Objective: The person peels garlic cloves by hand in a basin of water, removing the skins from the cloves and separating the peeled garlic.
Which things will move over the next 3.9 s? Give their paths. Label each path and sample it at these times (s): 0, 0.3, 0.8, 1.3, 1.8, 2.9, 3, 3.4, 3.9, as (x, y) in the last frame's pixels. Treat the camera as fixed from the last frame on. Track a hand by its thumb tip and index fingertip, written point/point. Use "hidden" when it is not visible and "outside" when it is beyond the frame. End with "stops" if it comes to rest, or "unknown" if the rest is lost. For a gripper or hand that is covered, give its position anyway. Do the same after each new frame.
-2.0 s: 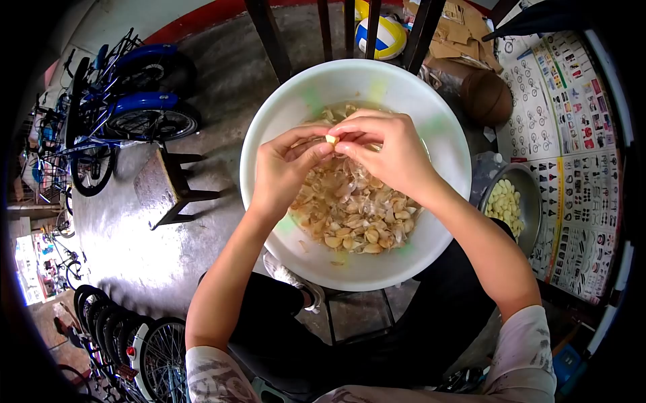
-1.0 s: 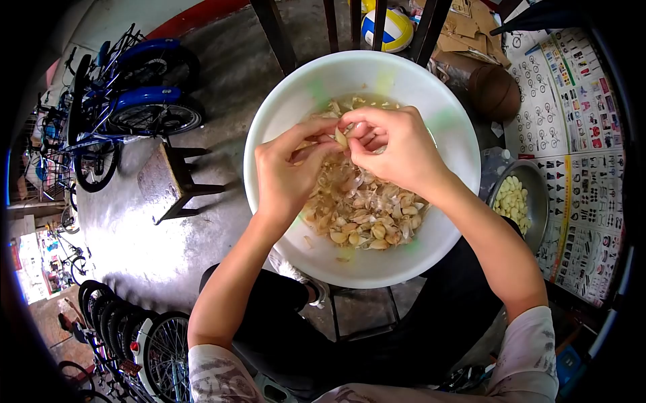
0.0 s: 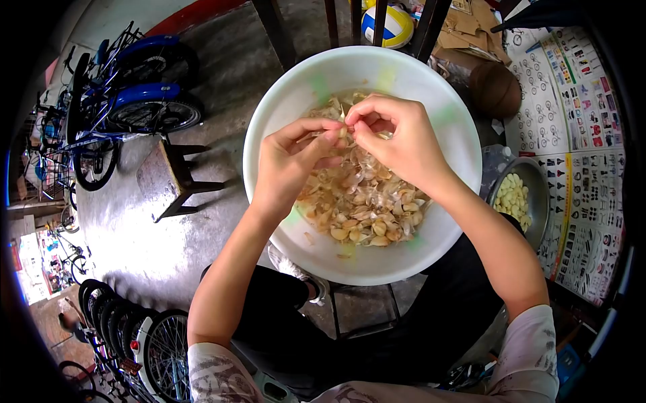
small pale garlic clove: (343, 131) (339, 130) (331, 129) (334, 132) (333, 135) (326, 134) (328, 135) (328, 133) (333, 127)
left hand: (335, 136)/(336, 124) (335, 138)/(329, 130) (326, 131)/(333, 123) (334, 136)/(336, 131) (333, 138)/(334, 137) (323, 137)/(323, 135) (323, 138)/(321, 138) (323, 140)/(321, 134) (329, 133)/(329, 122)
right hand: (357, 126)/(351, 122) (355, 135)/(350, 130) (363, 131)/(359, 121) (350, 134)/(346, 131) (345, 135)/(338, 128) (339, 139)/(330, 128) (339, 139)/(331, 130) (337, 139)/(332, 127) (343, 132)/(343, 118)

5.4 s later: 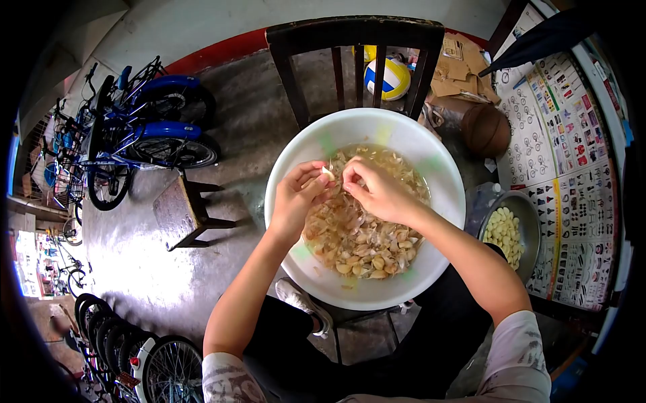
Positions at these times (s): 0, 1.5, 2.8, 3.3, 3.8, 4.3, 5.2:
small pale garlic clove: (328, 174) (347, 187) (336, 178) (336, 177) (341, 187) (337, 182) (337, 180)
left hand: (325, 176)/(324, 165) (343, 194)/(350, 182) (332, 182)/(331, 178) (325, 174)/(335, 180) (339, 189)/(341, 188) (331, 182)/(330, 185) (330, 181)/(329, 183)
right hand: (343, 184)/(343, 177) (353, 187)/(351, 176) (355, 183)/(341, 159) (348, 178)/(348, 173) (349, 184)/(351, 181) (346, 182)/(351, 181) (342, 182)/(341, 171)

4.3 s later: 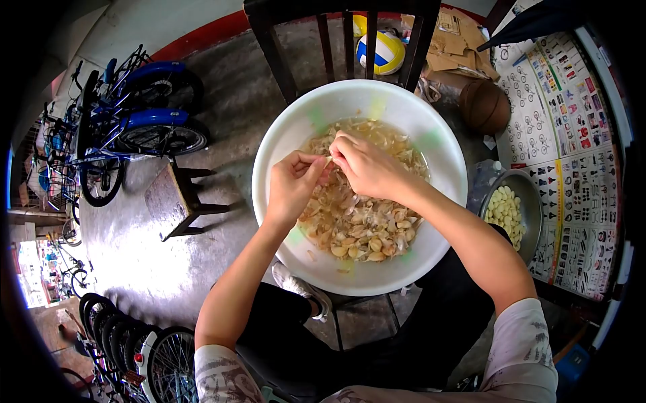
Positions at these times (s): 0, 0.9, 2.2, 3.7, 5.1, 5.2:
small pale garlic clove: (328, 159) (327, 157) (330, 161) (324, 142) (379, 140) (379, 137)
left hand: (321, 160)/(321, 162) (321, 159)/(320, 161) (322, 164)/(324, 161) (308, 148)/(311, 144) (314, 176)/(319, 154) (323, 176)/(325, 150)
right hand: (337, 159)/(343, 158) (333, 159)/(332, 147) (337, 153)/(330, 143) (333, 148)/(328, 139) (378, 131)/(380, 138) (382, 130)/(377, 140)

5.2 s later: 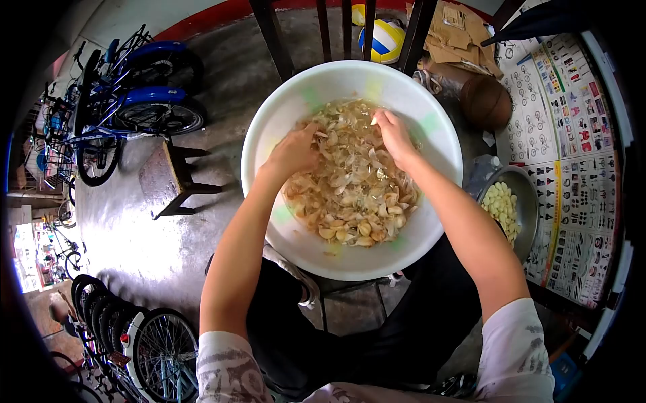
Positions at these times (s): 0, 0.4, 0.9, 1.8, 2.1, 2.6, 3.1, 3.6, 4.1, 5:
small pale garlic clove: (374, 121) (357, 129) (360, 116) (346, 111) hidden hidden hidden hidden hidden hidden
clump of wet garlic skins: hidden (346, 143) (344, 128) (328, 118) stops
left hand: (315, 156)/(319, 131) (328, 151)/(337, 129) (327, 136)/(333, 124) (317, 120)/(322, 110) (311, 120)/(308, 106) (311, 135)/(325, 108) (332, 153)/(341, 146) (338, 146)/(337, 141) (332, 139)/(329, 128) (312, 146)/(318, 139)
right hand: (377, 114)/(372, 124) (365, 118)/(357, 124) (365, 109)/(353, 115) (350, 102)/(337, 106) (358, 111)/(360, 119) (366, 121)/(368, 129) (358, 115)/(368, 114) (361, 134)/(356, 127) (349, 111)/(357, 114) (350, 144)/(344, 140)

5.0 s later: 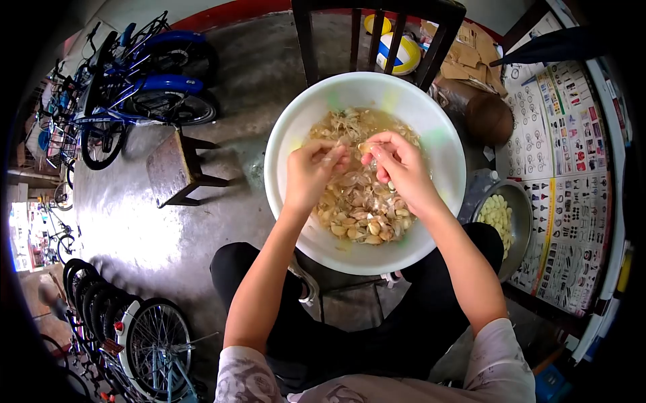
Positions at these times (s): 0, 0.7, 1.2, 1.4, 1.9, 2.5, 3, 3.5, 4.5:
plump yellowish garlic clove: (363, 148) (361, 135) (364, 134) (363, 135) (363, 136) (364, 137) (358, 134) (351, 142) (354, 152)
left hand: (338, 148)/(342, 142) (324, 137)/(332, 127) (330, 137)/(335, 135) (331, 135)/(338, 129) (330, 137)/(340, 137) (342, 136)/(338, 130) (334, 146)/(335, 129) (351, 155)/(355, 134) (354, 158)/(359, 155)
right hand: (374, 149)/(368, 145) (367, 135)/(360, 131) (369, 134)/(363, 131) (367, 137)/(361, 133) (368, 138)/(362, 135) (368, 141)/(362, 135) (367, 135)/(359, 137) (359, 145)/(351, 144) (364, 158)/(366, 156)

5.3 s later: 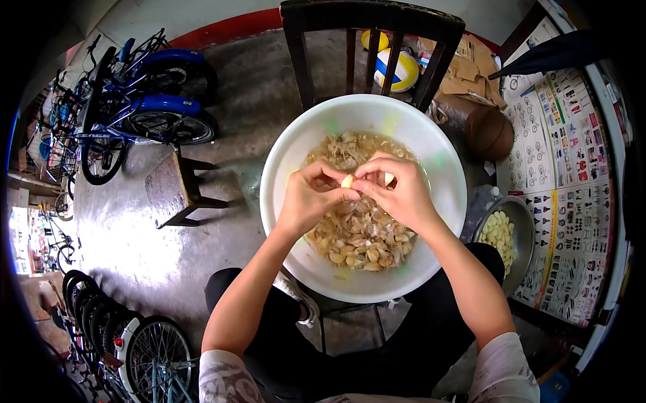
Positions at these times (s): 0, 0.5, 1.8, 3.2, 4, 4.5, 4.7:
small pale garlic clove: (389, 178) (382, 191) (386, 192) hidden hidden hidden hidden
plump yellowish garlic clove: (347, 181) (349, 192) (348, 187) (344, 176) (342, 167) hidden hidden
left hand: (355, 192)/(345, 180) (353, 205)/(347, 191) (354, 194)/(342, 185) (334, 168)/(337, 170) (337, 169)/(336, 166) (333, 175)/(334, 172) (326, 176)/(323, 171)
right hand: (357, 184)/(357, 176) (361, 194)/(364, 190) (358, 188)/(359, 182) (346, 189)/(358, 180) (361, 184)/(361, 181) (376, 196)/(362, 188) (369, 187)/(371, 182)

